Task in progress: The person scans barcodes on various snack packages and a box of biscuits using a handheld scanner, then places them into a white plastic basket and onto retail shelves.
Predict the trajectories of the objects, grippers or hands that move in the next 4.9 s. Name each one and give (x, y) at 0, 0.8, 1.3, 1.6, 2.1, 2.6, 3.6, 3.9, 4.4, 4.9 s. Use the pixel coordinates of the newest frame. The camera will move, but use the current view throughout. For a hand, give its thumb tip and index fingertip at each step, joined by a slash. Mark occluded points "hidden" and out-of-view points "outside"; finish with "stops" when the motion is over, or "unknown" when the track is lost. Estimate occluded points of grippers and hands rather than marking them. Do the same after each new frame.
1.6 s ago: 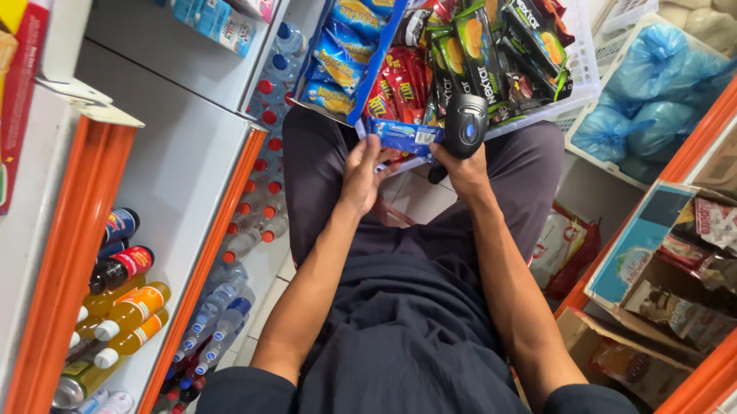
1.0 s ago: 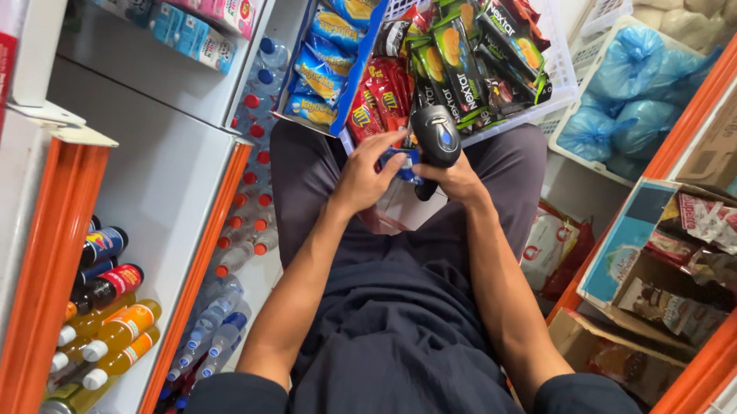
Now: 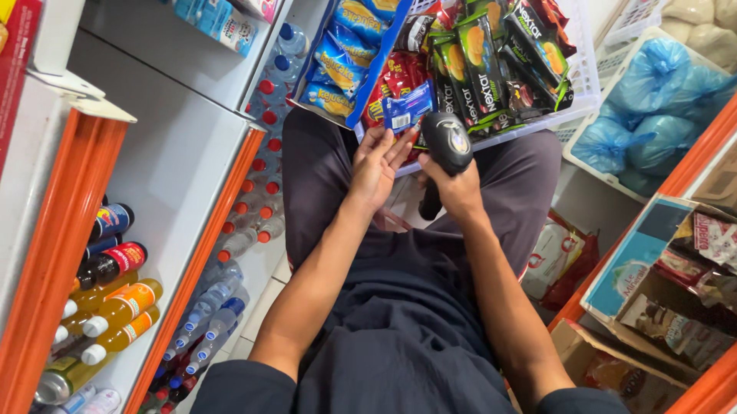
black handheld barcode scanner: (447, 145) (456, 126) (421, 48) (416, 24) (414, 47) (459, 79) (591, 101) (446, 71) (477, 68) (491, 60)
blue Kejucake snack packet: (408, 108) (354, 83) (346, 35) (355, 46) (368, 62) (380, 76) (525, 88) (377, 79) (354, 90) (354, 90)
blue Kejucake display box: (348, 58) (348, 58) (348, 58) (358, 18) (361, 32) (390, 42) (546, 53) (391, 40) (365, 49) (365, 49)
left hand: (387, 133)/(387, 132) (345, 118)/(344, 113) (369, 41)/(367, 38) (371, 41)/(365, 41) (379, 61)/(373, 47) (339, 89)/(341, 88) (424, 118)/(420, 100) (361, 92)/(352, 56) (322, 106)/(314, 69) (364, 86)/(357, 55)
right hand: (422, 159)/(425, 160) (428, 142)/(434, 136) (387, 67)/(402, 57) (379, 39)/(415, 29) (380, 62)/(411, 53) (432, 90)/(436, 86) (558, 98)/(565, 78) (405, 92)/(414, 86) (453, 85)/(497, 65) (476, 73)/(509, 45)

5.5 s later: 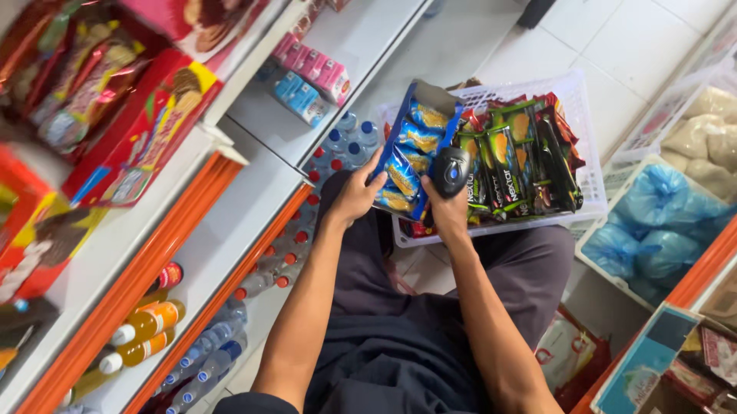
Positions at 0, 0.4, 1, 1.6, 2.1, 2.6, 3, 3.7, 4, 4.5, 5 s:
black handheld barcode scanner: (449, 173) (449, 192) (359, 249) (52, 277) outside outside outside (426, 196) (480, 202) (526, 211) (537, 213)
blue Kejucake snack packet: (401, 174) (379, 219) (251, 324) outside outside outside outside hidden hidden hidden hidden
blue Kejucake display box: (416, 149) (376, 182) (234, 274) outside outside outside outside hidden hidden hidden hidden
left hand: (383, 170)/(381, 148) (366, 237)/(335, 186) (252, 363)/(189, 289) outside outside outside outside (388, 221)/(385, 205) (440, 207)/(441, 191) (467, 208)/(465, 186) (456, 210)/(454, 198)
right hand: (423, 181)/(432, 174) (412, 203)/(426, 182) (312, 285)/(308, 221) (11, 339)/(16, 282) outside outside outside (403, 210)/(405, 199) (459, 211)/(460, 202) (511, 207)/(511, 199) (522, 206)/(518, 203)

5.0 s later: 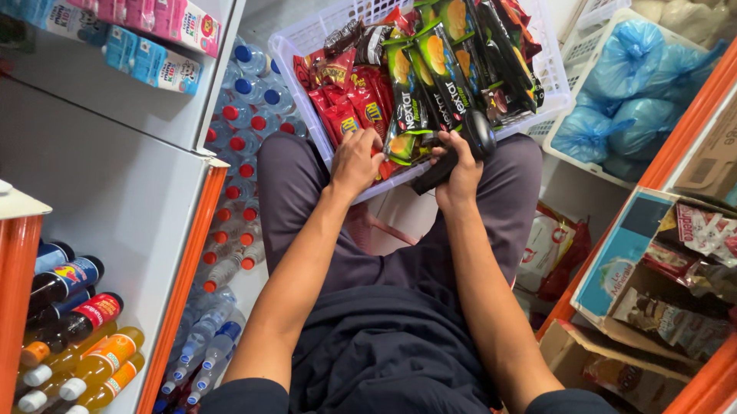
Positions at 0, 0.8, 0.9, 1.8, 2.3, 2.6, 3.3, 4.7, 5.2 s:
black handheld barcode scanner: (476, 138) (461, 131) (449, 130) (441, 136) (418, 137) (419, 144) (420, 156) (343, 217) (347, 205)
red and white snack packet: (334, 70) (334, 70) (334, 70) (355, 91) (375, 149) (366, 151) (352, 165) (298, 152) (289, 140)
left hand: (386, 158)/(378, 145) (389, 140)/(385, 133) (380, 129)/(375, 130) (352, 87)/(342, 70) (358, 133)/(362, 124) (372, 161)/(344, 119) (342, 178)/(326, 149) (311, 183)/(292, 145) (285, 161)/(289, 130)
right hand: (456, 134)/(453, 131) (437, 135)/(437, 130) (423, 138)/(427, 137) (416, 146)/(417, 144) (390, 159)/(397, 143) (391, 164)/(395, 148) (386, 175)/(393, 167) (321, 250)/(331, 233) (326, 245)/(333, 228)

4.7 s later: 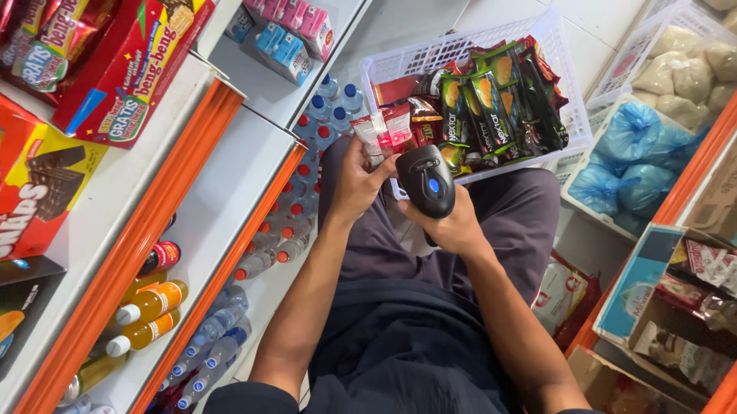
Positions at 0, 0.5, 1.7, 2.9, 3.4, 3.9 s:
black handheld barcode scanner: (425, 181) (434, 167) (477, 118) (447, 150) (449, 151) (475, 125)
red and white snack packet: (383, 135) (380, 122) (410, 121) (412, 119) (412, 122) (414, 137)
left hand: (395, 156)/(383, 126) (383, 132)/(384, 114) (407, 98)/(406, 99) (416, 98)/(411, 97) (410, 104)/(407, 102) (412, 111)/(415, 112)
right hand: (403, 207)/(410, 196) (411, 199)/(417, 187) (442, 135)/(447, 135) (434, 177)/(448, 167) (433, 179)/(446, 168) (442, 144)/(450, 135)

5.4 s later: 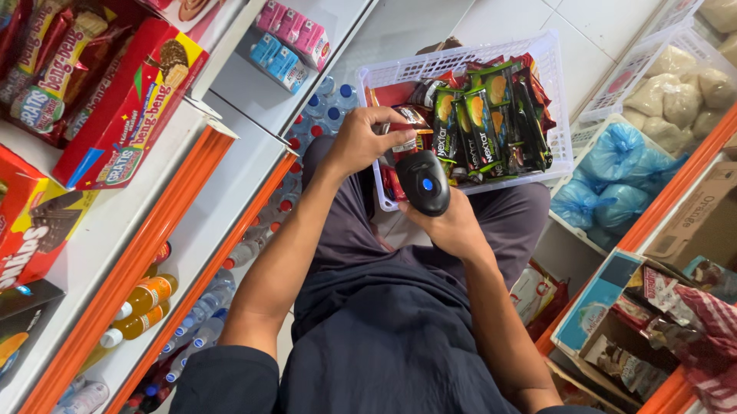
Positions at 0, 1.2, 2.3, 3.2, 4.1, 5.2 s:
black handheld barcode scanner: (423, 183) outside outside (454, 160) (487, 146) (480, 162)
red and white snack packet: (401, 143) outside outside hidden hidden hidden
brown chocolate pie packet: (413, 117) (413, 117) (413, 117) (412, 119) (426, 162) (411, 157)
left hand: (414, 136)/(410, 126) outside outside (399, 136)/(410, 118) (410, 156)/(416, 153) (408, 175)/(399, 142)
right hand: (404, 210)/(416, 207) outside outside (433, 167)/(431, 162) (449, 163)/(463, 151) (443, 170)/(451, 160)

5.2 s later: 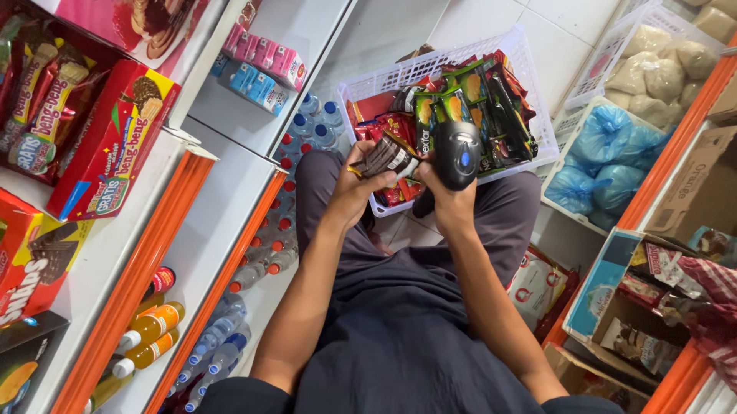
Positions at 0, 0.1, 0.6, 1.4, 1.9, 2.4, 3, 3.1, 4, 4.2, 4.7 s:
black handheld barcode scanner: (455, 154) (456, 148) (439, 143) (397, 186) (462, 136) (452, 86) outside outside outside outside (473, 109)
brown chocolate pie packet: (388, 159) (390, 165) (398, 177) (391, 134) (412, 157) (382, 103) outside outside outside outside hidden
left hand: (390, 176)/(378, 146) (395, 184)/(383, 151) (396, 181)/(393, 170) (379, 164)/(376, 162) (384, 182)/(386, 179) (368, 133)/(354, 122) outside outside outside outside (386, 129)/(382, 112)
right hand: (421, 166)/(428, 156) (422, 161)/(429, 154) (418, 166)/(423, 157) (381, 214)/(390, 197) (437, 155)/(441, 141) (407, 113)/(422, 90) outside outside outside outside (453, 118)/(449, 119)

